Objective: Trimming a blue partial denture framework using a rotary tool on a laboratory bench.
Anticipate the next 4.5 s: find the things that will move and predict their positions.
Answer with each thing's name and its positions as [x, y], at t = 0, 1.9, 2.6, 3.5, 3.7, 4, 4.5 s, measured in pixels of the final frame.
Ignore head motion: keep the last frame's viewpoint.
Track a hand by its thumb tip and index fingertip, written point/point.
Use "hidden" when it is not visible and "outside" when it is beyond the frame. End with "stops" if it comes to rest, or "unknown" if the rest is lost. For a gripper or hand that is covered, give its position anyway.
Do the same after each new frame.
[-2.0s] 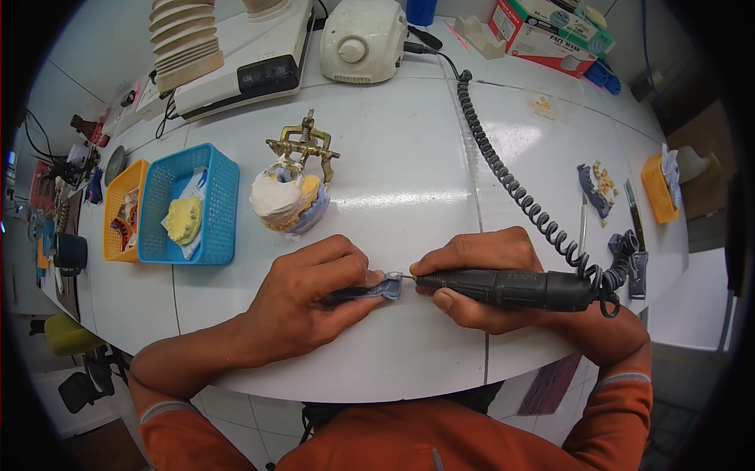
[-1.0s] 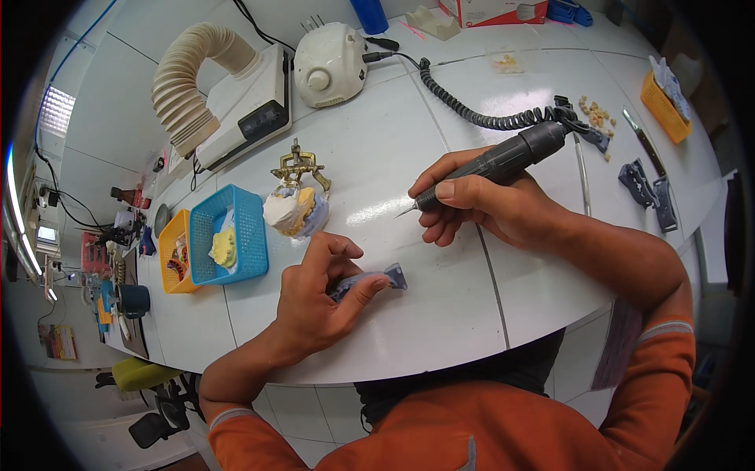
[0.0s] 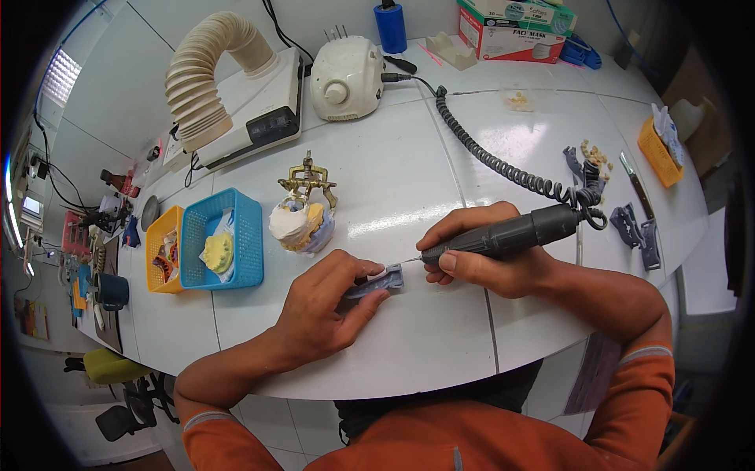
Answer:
blue-gray curved denture framework: [373, 284] [361, 290] [363, 284] [391, 305] [394, 317] [393, 322] [394, 323]
black rotary handpiece with coiled cord: [503, 237] [485, 282] [481, 279] [486, 284] [488, 286] [489, 287] [482, 291]
left hand: [381, 297]/[378, 273] [371, 296]/[365, 258] [375, 293]/[366, 252] [367, 286]/[365, 261] [372, 302]/[370, 279] [376, 305]/[370, 286] [376, 303]/[376, 283]
right hand: [441, 260]/[423, 247] [436, 296]/[412, 263] [431, 292]/[410, 261] [436, 298]/[409, 265] [437, 303]/[410, 275] stops

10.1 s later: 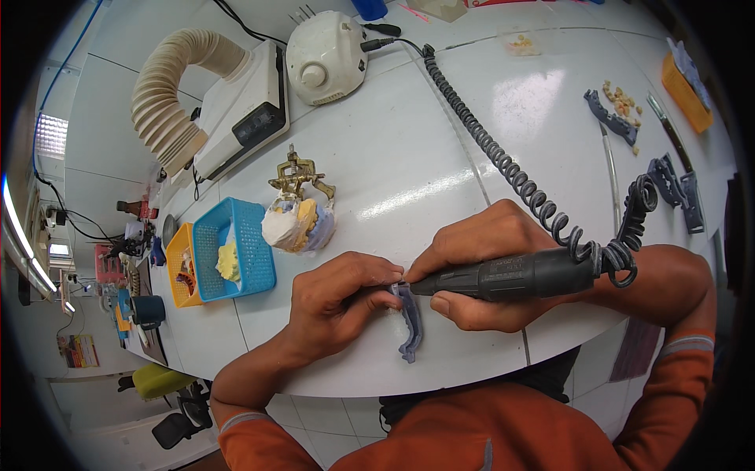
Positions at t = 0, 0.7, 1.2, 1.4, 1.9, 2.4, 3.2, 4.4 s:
black rotary handpiece with coiled cord: [504, 278] [504, 278] [502, 278] [501, 277] [502, 279] [503, 291] stops

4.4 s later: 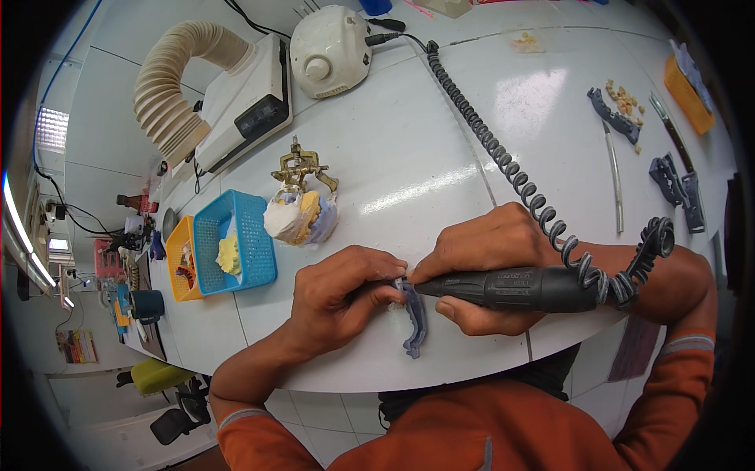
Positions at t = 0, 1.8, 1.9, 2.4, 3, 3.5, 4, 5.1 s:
blue-gray curved denture framework: [418, 317] [416, 318] [416, 319] [415, 319] [415, 317] [416, 317] [417, 318] [353, 284]
black rotary handpiece with coiled cord: [507, 288] [505, 287] [506, 285] [505, 289] [504, 286] [505, 288] [506, 289] [498, 132]
left hand: [399, 294]/[396, 274] [399, 295]/[396, 276] [398, 295]/[396, 276] [399, 296]/[395, 276] [398, 295]/[397, 275] [400, 294]/[397, 275] [399, 295]/[397, 274] [356, 287]/[355, 245]
right hand: [454, 302]/[420, 278] [454, 301]/[421, 279] [454, 300]/[421, 278] [452, 303]/[418, 281] [454, 303]/[420, 281] [454, 301]/[421, 279] [454, 302]/[420, 278] [441, 145]/[415, 156]

